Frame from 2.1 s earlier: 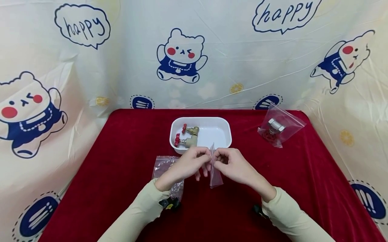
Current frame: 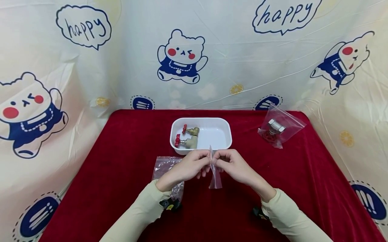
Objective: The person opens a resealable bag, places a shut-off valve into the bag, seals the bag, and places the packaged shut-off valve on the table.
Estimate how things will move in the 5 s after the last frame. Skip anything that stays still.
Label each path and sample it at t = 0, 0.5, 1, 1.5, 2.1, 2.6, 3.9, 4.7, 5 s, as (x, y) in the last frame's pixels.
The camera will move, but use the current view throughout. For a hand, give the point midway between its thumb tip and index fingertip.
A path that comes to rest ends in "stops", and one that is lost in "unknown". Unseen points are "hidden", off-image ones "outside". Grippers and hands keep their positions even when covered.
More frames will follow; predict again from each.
left hand: (205, 163) (204, 161) (205, 160) (204, 160) (202, 158) (205, 157) (205, 160) (200, 161) (197, 158)
right hand: (208, 163) (207, 161) (205, 161) (207, 158) (208, 157) (211, 156) (211, 163) (217, 163) (218, 163)

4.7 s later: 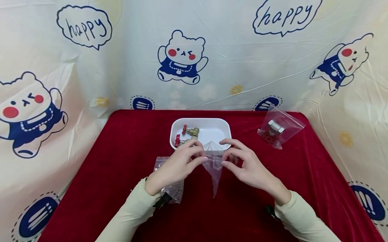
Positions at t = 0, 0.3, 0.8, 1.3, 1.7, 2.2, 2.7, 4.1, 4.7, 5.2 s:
clear resealable plastic bag: (213, 166) (212, 164) (210, 173) (206, 170) (205, 170) (207, 166) (206, 167) (204, 166) stops
left hand: (200, 161) (197, 159) (207, 154) (211, 163) (213, 165) (204, 167) (209, 164) (203, 161) (202, 162) (201, 164)
right hand: (217, 163) (218, 163) (211, 164) (210, 165) (212, 175) (215, 171) (209, 175) (218, 130) (206, 117) (199, 119)

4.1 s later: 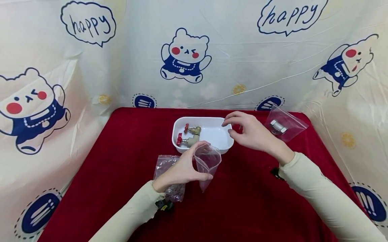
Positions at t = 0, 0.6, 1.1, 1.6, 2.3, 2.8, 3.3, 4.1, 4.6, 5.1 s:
brass shut-off valve with red handle: (193, 130) (193, 130) (193, 130) (193, 130) (192, 130) (194, 130) (201, 132) (206, 133) stops
right hand: (221, 129) (209, 116) (202, 117) (194, 127) (193, 132) (194, 133) (204, 132) (205, 134) stops

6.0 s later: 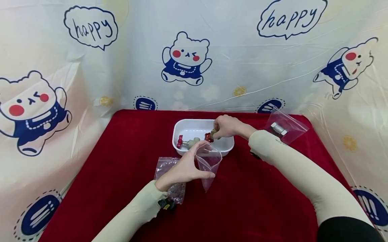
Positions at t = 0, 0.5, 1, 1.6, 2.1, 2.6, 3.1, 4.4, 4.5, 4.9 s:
brass shut-off valve with red handle: (212, 135) (213, 130) (214, 127) (219, 126) (220, 128) (219, 132) (216, 140) (210, 152) stops
right hand: (210, 135) (211, 131) (211, 129) (217, 127) (218, 129) (218, 134) (215, 142) (211, 154) stops

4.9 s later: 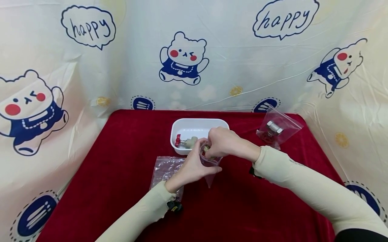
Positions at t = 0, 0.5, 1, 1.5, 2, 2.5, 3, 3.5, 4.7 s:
brass shut-off valve with red handle: (207, 151) (206, 154) (204, 157) (204, 159) (204, 160) (204, 167) stops
left hand: (210, 153) (210, 152) (208, 153) (206, 155) (207, 156) (202, 146) (198, 146) (197, 151) (198, 166)
right hand: (207, 151) (205, 154) (201, 156) (201, 159) (200, 159) (203, 155) (205, 173) (211, 168) (220, 159)

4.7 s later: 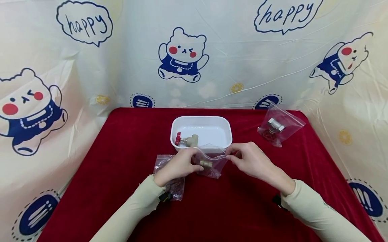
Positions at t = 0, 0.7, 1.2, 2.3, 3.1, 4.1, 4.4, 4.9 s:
left hand: (198, 164) (202, 164) (202, 163) (194, 157) stops
right hand: (221, 158) (221, 158) (223, 156) (225, 150) (197, 156) (199, 156) (201, 156) (204, 155)

